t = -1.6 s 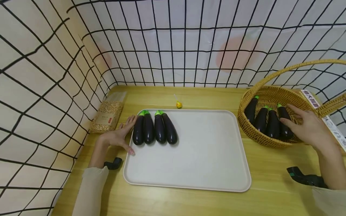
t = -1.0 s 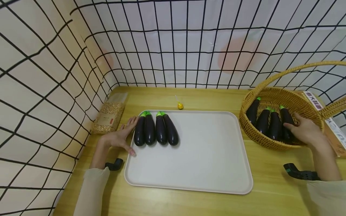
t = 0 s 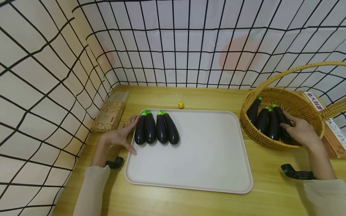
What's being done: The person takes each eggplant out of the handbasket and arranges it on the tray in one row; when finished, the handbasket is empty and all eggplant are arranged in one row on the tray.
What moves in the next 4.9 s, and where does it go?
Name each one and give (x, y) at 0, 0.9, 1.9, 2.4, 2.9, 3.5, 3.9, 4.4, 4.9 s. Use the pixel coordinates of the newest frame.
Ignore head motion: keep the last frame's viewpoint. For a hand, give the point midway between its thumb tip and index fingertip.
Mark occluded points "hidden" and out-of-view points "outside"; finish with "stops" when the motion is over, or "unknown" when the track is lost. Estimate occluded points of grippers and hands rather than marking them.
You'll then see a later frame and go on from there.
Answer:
dark purple eggplant: (283, 122) (291, 126) (198, 131) (186, 126) (184, 127) stops
right hand: (285, 116) (294, 119) (199, 126) (186, 123) (185, 123) (183, 124) (183, 124) (211, 118) (264, 114)

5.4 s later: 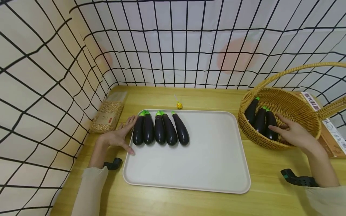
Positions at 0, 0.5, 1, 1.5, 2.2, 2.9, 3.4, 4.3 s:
dark purple eggplant: (272, 125) (272, 124) (272, 124) (272, 124) (279, 119) (242, 139) (195, 129) (190, 130)
right hand: (275, 119) (274, 120) (274, 119) (274, 119) (280, 113) (241, 132) (194, 124) (192, 125)

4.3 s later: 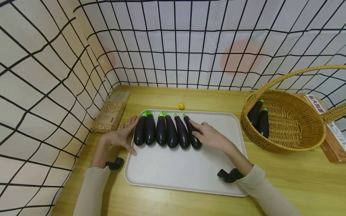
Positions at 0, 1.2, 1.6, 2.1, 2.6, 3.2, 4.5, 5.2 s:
dark purple eggplant: (263, 123) (263, 123) (263, 123) (272, 124) (272, 124) (274, 120) (205, 130) (205, 133)
right hand: (194, 126) (272, 118) (266, 120) (275, 120) (275, 119) (277, 116) (206, 127) (207, 128)

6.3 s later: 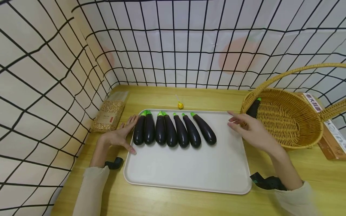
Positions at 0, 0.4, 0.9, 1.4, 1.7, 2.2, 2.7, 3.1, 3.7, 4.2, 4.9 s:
dark purple eggplant: (252, 110) (252, 110) (252, 110) (252, 111) (252, 111) (257, 116) (260, 119) (259, 119) (273, 127) (245, 137) (216, 129)
right hand: (231, 117) (263, 112) (259, 110) (254, 109) (254, 110) (258, 114) (263, 115) (261, 116) (277, 124) (251, 133) (218, 126)

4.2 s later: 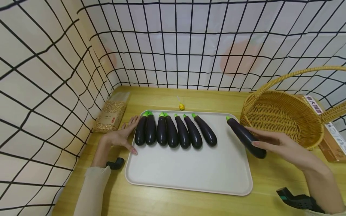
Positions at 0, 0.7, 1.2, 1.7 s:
dark purple eggplant: (246, 138) (217, 130) (216, 130) hidden
right hand: (252, 134) (219, 127) (218, 127) unknown

